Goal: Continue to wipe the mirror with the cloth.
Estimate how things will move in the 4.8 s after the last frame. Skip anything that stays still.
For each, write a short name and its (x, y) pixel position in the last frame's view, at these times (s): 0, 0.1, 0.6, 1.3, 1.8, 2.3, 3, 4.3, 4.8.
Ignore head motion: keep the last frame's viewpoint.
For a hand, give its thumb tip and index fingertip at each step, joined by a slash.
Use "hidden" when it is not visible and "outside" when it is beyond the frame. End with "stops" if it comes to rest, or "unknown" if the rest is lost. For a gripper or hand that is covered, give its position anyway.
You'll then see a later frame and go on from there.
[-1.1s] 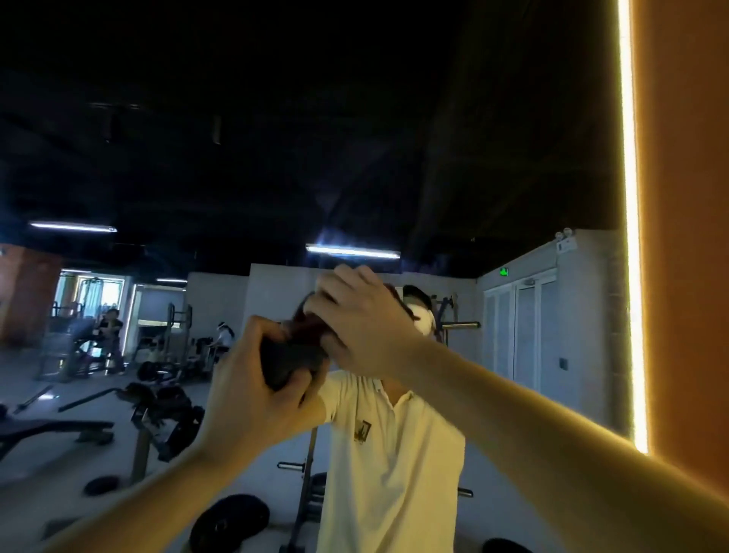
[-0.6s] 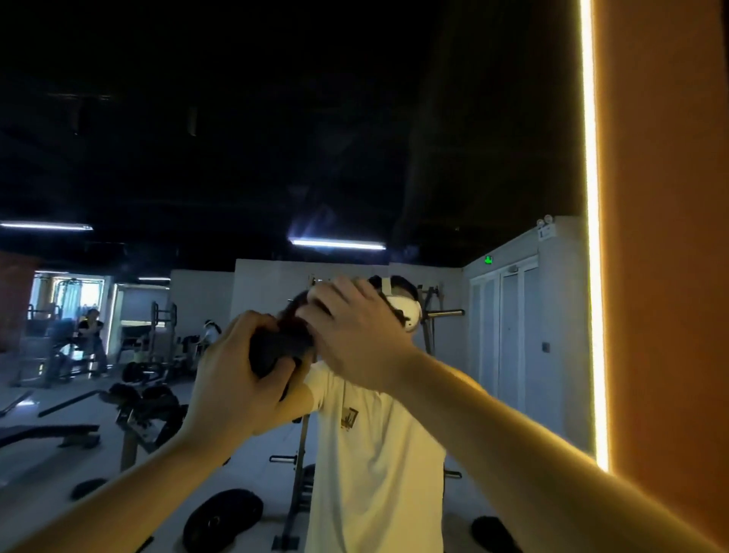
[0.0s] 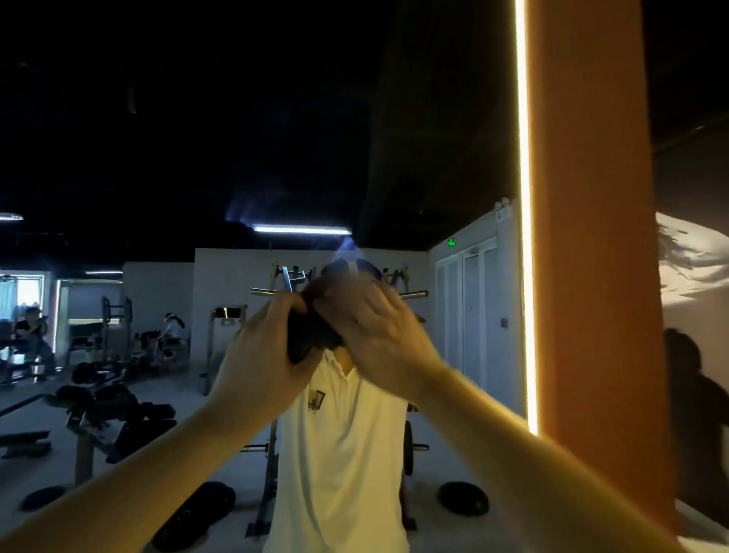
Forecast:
reddish-brown cloth: (322, 292) (382, 253) (420, 320) (478, 236) (388, 227) (378, 302) (494, 348) hidden hidden
dark grey cloth: (310, 334) (325, 341) (355, 355) (358, 377) (313, 379) (309, 408) (351, 505) hidden hidden
left hand: (325, 348)/(310, 315) (337, 353)/(323, 308) (369, 368)/(351, 320) (369, 398)/(358, 337) (322, 402)/(309, 360) (311, 433)/(307, 390) (350, 520)/(347, 469) unknown
right hand: (345, 334)/(324, 299) (403, 280)/(391, 244) (438, 342)/(430, 307) (479, 259)/(490, 226) (406, 259)/(399, 220) (406, 323)/(385, 295) (500, 377)/(506, 342) unknown

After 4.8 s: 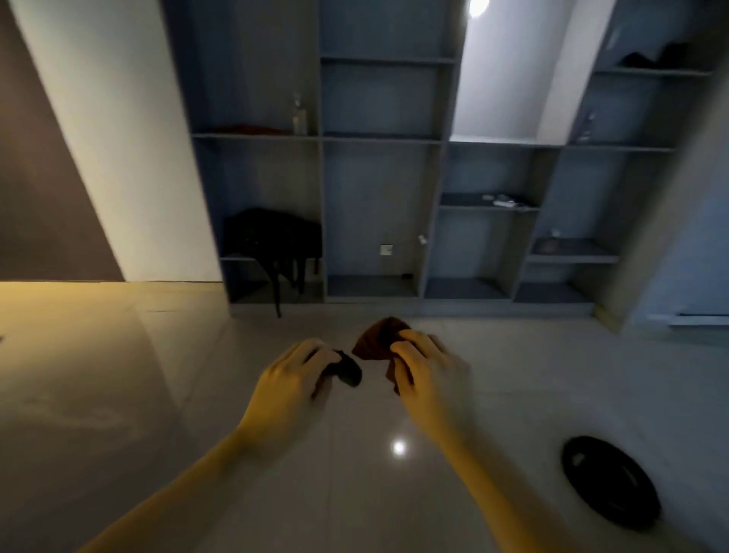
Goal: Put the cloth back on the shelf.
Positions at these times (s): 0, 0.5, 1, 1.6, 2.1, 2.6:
reddish-brown cloth: (383, 344) (523, 263) (530, 168) (528, 136) (521, 125) (515, 137)
dark grey cloth: (341, 369) (490, 267) (506, 170) (502, 136) (502, 124) (496, 140)
left hand: (328, 383)/(348, 367) (479, 273)/(490, 260) (501, 171)/(505, 164) (498, 135)/(501, 132) (495, 125)/(499, 122) (501, 140)/(498, 142)
right hand: (401, 363)/(398, 348) (534, 281)/(535, 264) (536, 171)/(537, 165) (535, 136)/(532, 134) (526, 122)/(525, 122) (513, 138)/(512, 137)

